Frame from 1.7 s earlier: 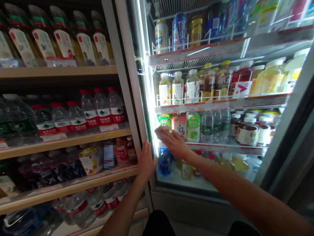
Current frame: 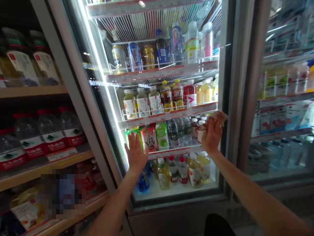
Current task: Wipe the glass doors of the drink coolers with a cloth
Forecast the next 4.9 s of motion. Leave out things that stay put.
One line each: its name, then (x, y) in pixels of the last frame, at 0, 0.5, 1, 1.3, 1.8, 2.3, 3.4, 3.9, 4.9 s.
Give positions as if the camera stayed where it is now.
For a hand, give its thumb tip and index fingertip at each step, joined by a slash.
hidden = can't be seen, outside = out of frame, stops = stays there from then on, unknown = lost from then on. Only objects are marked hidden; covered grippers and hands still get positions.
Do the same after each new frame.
beige cleaning cloth: (216, 121) (206, 125) (182, 129) (204, 115) (178, 125) (184, 123) (181, 115) (184, 101) (105, 124)
left hand: (145, 146)/(137, 133) (155, 145)/(140, 133) (156, 146)/(140, 134) unknown
right hand: (202, 131)/(207, 120) (201, 136)/(201, 126) (187, 136)/(182, 128) (194, 130)/(194, 119) (184, 133)/(178, 125) (186, 132)/(179, 124) (188, 122)/(183, 112) (179, 115)/(174, 105) (109, 130)/(98, 126)

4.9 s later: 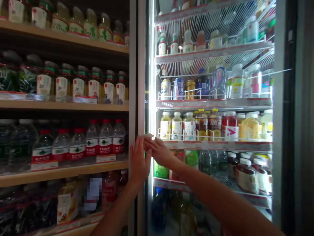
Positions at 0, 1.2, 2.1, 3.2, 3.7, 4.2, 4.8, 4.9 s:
beige cleaning cloth: (149, 140) (180, 93) (184, 84) (290, 148) (240, 116) (214, 149) (167, 142) (159, 138)
left hand: (150, 150)/(144, 137) (182, 102)/(179, 90) (193, 96)/(192, 84) (281, 148)/(298, 141) (237, 138)/(246, 127) (207, 158)/(215, 149) (166, 157)/(172, 150) (163, 154)/(166, 145)
right hand: (150, 146)/(144, 140) (238, 118)/(237, 108) (265, 113)/(269, 101) outside (273, 132)/(274, 116) (240, 148)/(237, 134) (222, 161)/(215, 148) (222, 160)/(216, 147)

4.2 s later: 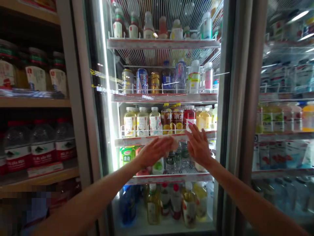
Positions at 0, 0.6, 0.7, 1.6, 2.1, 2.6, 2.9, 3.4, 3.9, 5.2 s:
beige cleaning cloth: (170, 144) (125, 142) (115, 140) (165, 169) (187, 140) (212, 168) (193, 147) (149, 175) (145, 149) (178, 165)
left hand: (163, 154)/(170, 145) (124, 158)/(128, 150) (120, 156)/(120, 146) (156, 169)/(165, 162) (182, 158)/(191, 150) (202, 176)/(212, 169) (186, 169)/(195, 162) (140, 178)/(148, 171) (138, 164)/(136, 153) (137, 180)/(126, 166)
right hand: (189, 141)/(185, 130) (174, 155)/(167, 144) (175, 154)/(168, 143) (193, 162)/(189, 150) (213, 162)/(211, 150) (229, 170)/(227, 156) (221, 171)/(219, 158) (187, 172)/(180, 161) (136, 167)/(133, 154) (178, 176)/(173, 167)

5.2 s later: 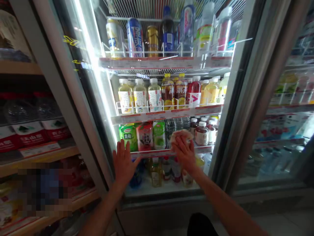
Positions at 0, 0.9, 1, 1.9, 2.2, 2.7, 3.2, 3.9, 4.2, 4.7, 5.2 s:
beige cleaning cloth: (181, 140) (197, 127) (224, 121) (194, 106) (177, 107) (143, 104) (98, 136) (123, 118) (110, 124) (157, 110) (162, 109)
left hand: (140, 154)/(128, 142) (140, 148)/(127, 135) (140, 149)/(127, 135) (137, 149)/(127, 136) (132, 144)/(123, 131) (109, 145)/(97, 132) (92, 144)/(91, 125) (108, 140)/(112, 132) (98, 138)/(101, 125) (119, 129)/(121, 114) (117, 124)/(117, 108)
right hand: (181, 149)/(176, 141) (192, 137)/(189, 128) (203, 132)/(204, 121) (176, 124)/(175, 111) (167, 124)/(162, 114) (136, 127)/(128, 117) (106, 139)/(93, 133) (120, 130)/(109, 124) (121, 130)/(104, 124) (151, 125)/(142, 114) (156, 117)/(150, 106)

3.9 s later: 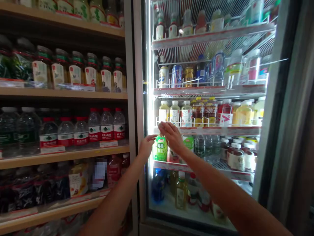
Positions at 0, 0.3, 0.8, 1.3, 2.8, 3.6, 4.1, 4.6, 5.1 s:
beige cleaning cloth: (166, 128) (156, 131) (193, 124) (197, 123) (255, 103) (178, 99) (148, 120) (248, 87) (193, 99)
left hand: (155, 142)/(157, 137) (147, 141)/(150, 132) (162, 136)/(165, 124) (161, 132)/(163, 120) (164, 126)/(159, 116) (147, 123)/(143, 112) (140, 123)/(136, 113) (160, 114)/(156, 103) (178, 113)/(172, 100)
right hand: (163, 137)/(156, 131) (163, 137)/(153, 131) (187, 136)/(181, 126) (191, 129)/(187, 121) (234, 108)/(244, 95) (174, 108)/(169, 99) (149, 126)/(141, 121) (233, 91)/(242, 77) (192, 109)/(187, 99)

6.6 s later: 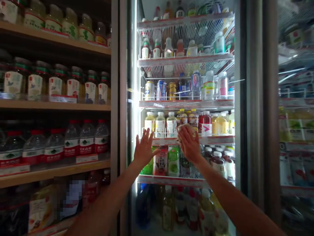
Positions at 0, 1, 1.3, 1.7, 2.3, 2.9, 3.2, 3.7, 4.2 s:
beige cleaning cloth: (186, 131) (202, 140) (144, 152) (205, 155) (208, 166) (246, 147) (241, 192) (200, 176) (180, 164)
left hand: (159, 148)/(152, 132) (152, 152)/(146, 137) (135, 163)/(131, 147) (147, 167)/(145, 151) (154, 178)/(151, 163) (167, 178)/(165, 161) (182, 188)/(181, 169) (170, 184)/(169, 168) (157, 180)/(154, 164)
right hand: (181, 142)/(179, 131) (194, 147)/(195, 136) (144, 163)/(138, 156) (192, 163)/(192, 152) (201, 174)/(199, 164) (233, 159)/(238, 148) (232, 198)/(234, 186) (202, 184)/(193, 178) (179, 176)/(172, 169)

